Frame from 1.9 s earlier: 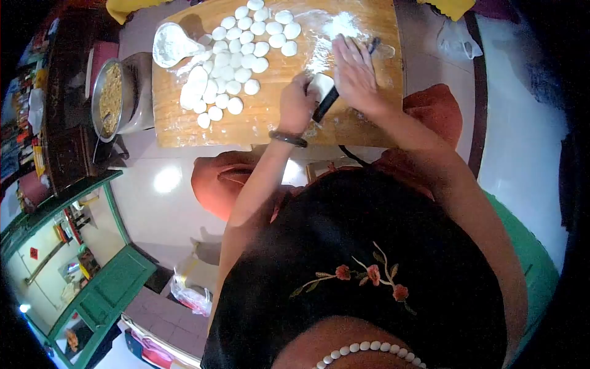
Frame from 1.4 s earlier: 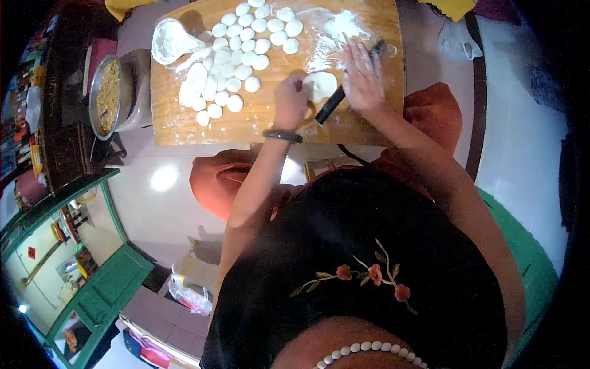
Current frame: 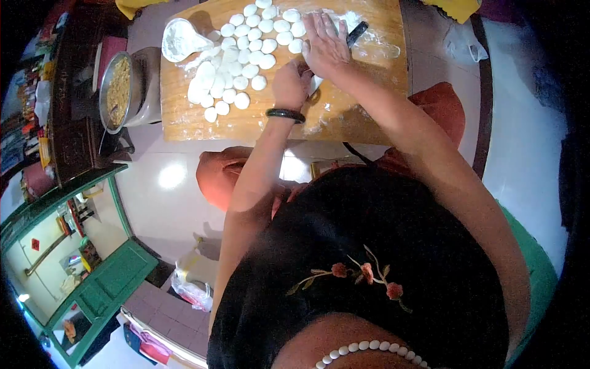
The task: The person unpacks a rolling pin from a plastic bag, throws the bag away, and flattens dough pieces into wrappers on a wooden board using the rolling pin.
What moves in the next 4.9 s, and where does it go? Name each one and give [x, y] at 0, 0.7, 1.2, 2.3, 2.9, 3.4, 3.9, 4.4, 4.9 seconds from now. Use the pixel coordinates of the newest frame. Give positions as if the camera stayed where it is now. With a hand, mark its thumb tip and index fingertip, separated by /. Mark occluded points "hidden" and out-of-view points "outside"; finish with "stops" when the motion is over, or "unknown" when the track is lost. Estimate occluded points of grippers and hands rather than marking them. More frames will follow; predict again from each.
black rolling pin: [334, 54] [345, 79] [349, 80] [358, 81] [353, 77] [352, 76] [343, 73] [339, 62] [338, 56]
white dough piece: [313, 81] [321, 90] [224, 58] stops
white dough piece: [230, 96] [230, 96] hidden [331, 70] [330, 68] [328, 69] [326, 69] [319, 61] [315, 57]
left hand: [311, 70]/[302, 67] [310, 88]/[307, 84] [228, 90]/[220, 85] [330, 63]/[325, 62] [325, 70]/[323, 68] [321, 66]/[315, 66] [316, 62]/[311, 61] [315, 56]/[311, 55] [315, 52]/[309, 52]
right hand: [309, 42]/[310, 17] [336, 68]/[336, 41] [341, 76]/[343, 51] [354, 59]/[345, 39] [349, 57]/[350, 35] [350, 53]/[346, 30] [342, 51]/[341, 29] [331, 41]/[328, 17] [325, 33]/[322, 9]

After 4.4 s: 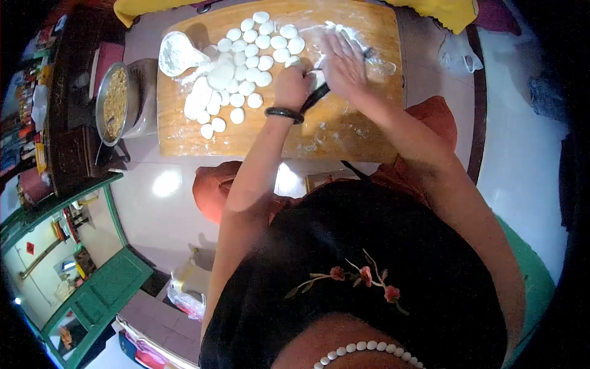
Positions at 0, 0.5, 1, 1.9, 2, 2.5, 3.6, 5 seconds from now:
black rolling pin: [336, 80] [334, 74] [333, 71] [341, 95] [332, 87] [342, 98] [346, 76] [353, 71]
white dough piece: [315, 79] [312, 75] [309, 79] [305, 85] [308, 82] [297, 93] [229, 85] [229, 85]
white dough piece: [292, 62] [292, 62] [292, 62] [292, 62] [292, 62] [292, 62] [299, 76] [318, 71]
left hand: [311, 74]/[308, 73] [311, 71]/[306, 70] [308, 74]/[301, 74] [296, 83]/[291, 80] [307, 86]/[300, 75] [286, 86]/[286, 86] [296, 75]/[291, 72] [326, 81]/[322, 80]
right hand: [327, 59]/[326, 35] [322, 51]/[320, 26] [319, 51]/[314, 28] [344, 78]/[340, 52] [326, 63]/[322, 38] [344, 89]/[347, 61] [340, 63]/[335, 44] [329, 60]/[325, 35]

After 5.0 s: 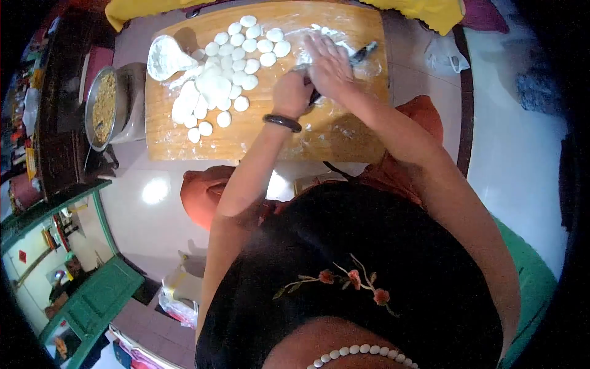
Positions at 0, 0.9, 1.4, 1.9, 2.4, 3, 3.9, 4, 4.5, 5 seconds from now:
black rolling pin: [338, 73] [349, 91] [345, 88] [335, 79] [330, 67] [327, 68] [342, 90] [336, 82] [340, 93] [337, 86]
white dough piece: [303, 74] [311, 96] [309, 95] [303, 85] [303, 90] [301, 91] [299, 91] [301, 89] [273, 96] [222, 80]
left hand: [311, 83]/[307, 82] [305, 99]/[302, 98] [297, 88]/[293, 89] [299, 84]/[295, 84] [301, 78]/[293, 80] [297, 81]/[295, 79] [289, 89]/[286, 85] [299, 91]/[291, 81] [267, 94]/[268, 86] [268, 77]/[270, 67]
right hand: [314, 62]/[311, 37] [337, 89]/[336, 63] [333, 86]/[331, 60] [314, 68]/[315, 43] [299, 54]/[302, 29] [296, 55]/[300, 31] [328, 89]/[336, 63] [314, 76]/[320, 51] [331, 100]/[330, 71] [330, 81]/[331, 61]

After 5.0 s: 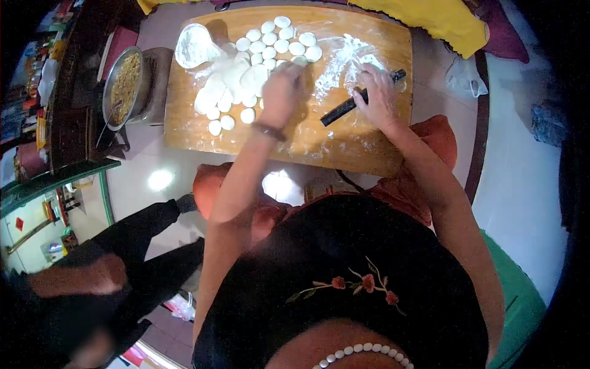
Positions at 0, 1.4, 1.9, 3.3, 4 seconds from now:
black rolling pin: [363, 98] [366, 101] [358, 88] [356, 86] [361, 102]
white dough piece: [313, 54] [326, 96] [333, 73] [332, 80] [333, 99]
left hand: [298, 79]/[301, 70] [323, 91]/[319, 92] [340, 85]/[340, 83] [337, 83]/[330, 81] [325, 93]/[321, 94]
right hand: [357, 92]/[361, 72] [365, 88]/[359, 66] [344, 63]/[343, 39] [341, 62]/[343, 38] [359, 89]/[355, 64]

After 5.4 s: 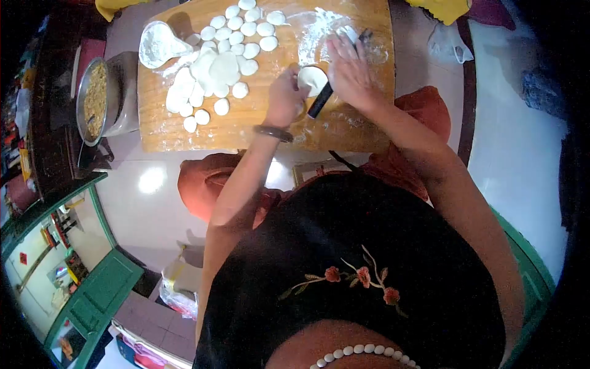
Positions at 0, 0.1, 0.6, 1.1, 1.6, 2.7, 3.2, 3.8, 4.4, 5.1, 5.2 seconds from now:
black rolling pin: [339, 74] [331, 65] [339, 73] [343, 75] [331, 66] [342, 92] [341, 90] [339, 88] [330, 80] [340, 89] [334, 85]
white dough piece: [313, 81] [307, 72] [312, 84] [301, 81] [301, 81] [316, 84] [320, 88] [318, 93] [303, 84] [307, 86] [310, 87]
left hand: [308, 87]/[302, 77] [307, 78]/[300, 67] [304, 81]/[296, 77] [294, 79]/[292, 79] [285, 70]/[280, 73] [307, 90]/[305, 75] [313, 93]/[310, 74] [309, 97]/[306, 81] [299, 83]/[297, 75] [298, 86]/[293, 85] [305, 88]/[298, 83]
right hand: [335, 63]/[331, 38] [314, 47]/[310, 24] [330, 62]/[332, 36] [339, 71]/[339, 44] [311, 54]/[309, 29] [343, 87]/[327, 60] [339, 87]/[331, 58] [331, 82]/[323, 52] [313, 61]/[301, 36] [333, 82]/[335, 55] [326, 73]/[322, 46]

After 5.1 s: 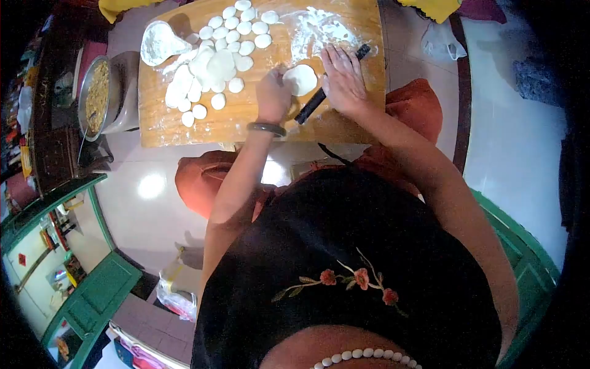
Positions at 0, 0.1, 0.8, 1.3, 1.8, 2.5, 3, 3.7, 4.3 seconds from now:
white dough piece: [300, 80] [303, 80] [302, 84] [280, 73] [270, 64] [283, 81] [289, 88] [294, 70] [308, 81]
green wooden door: [529, 272] [529, 272] [529, 272] [529, 272] [529, 272] [485, 280] [506, 289] stops
left hand: [291, 80]/[286, 79] [298, 81]/[291, 78] [289, 80]/[284, 78] [270, 64]/[264, 67] [252, 64]/[258, 57] [288, 80]/[279, 70] [281, 82]/[284, 81] [284, 66]/[288, 61] [305, 92]/[298, 85]
right hand: [325, 75]/[325, 50] [317, 67]/[313, 41] [322, 77]/[322, 51] [320, 81]/[333, 52] [354, 86]/[375, 62] [481, 255]/[488, 258] [491, 171]/[500, 167] [348, 81]/[346, 69] [315, 59]/[317, 35]

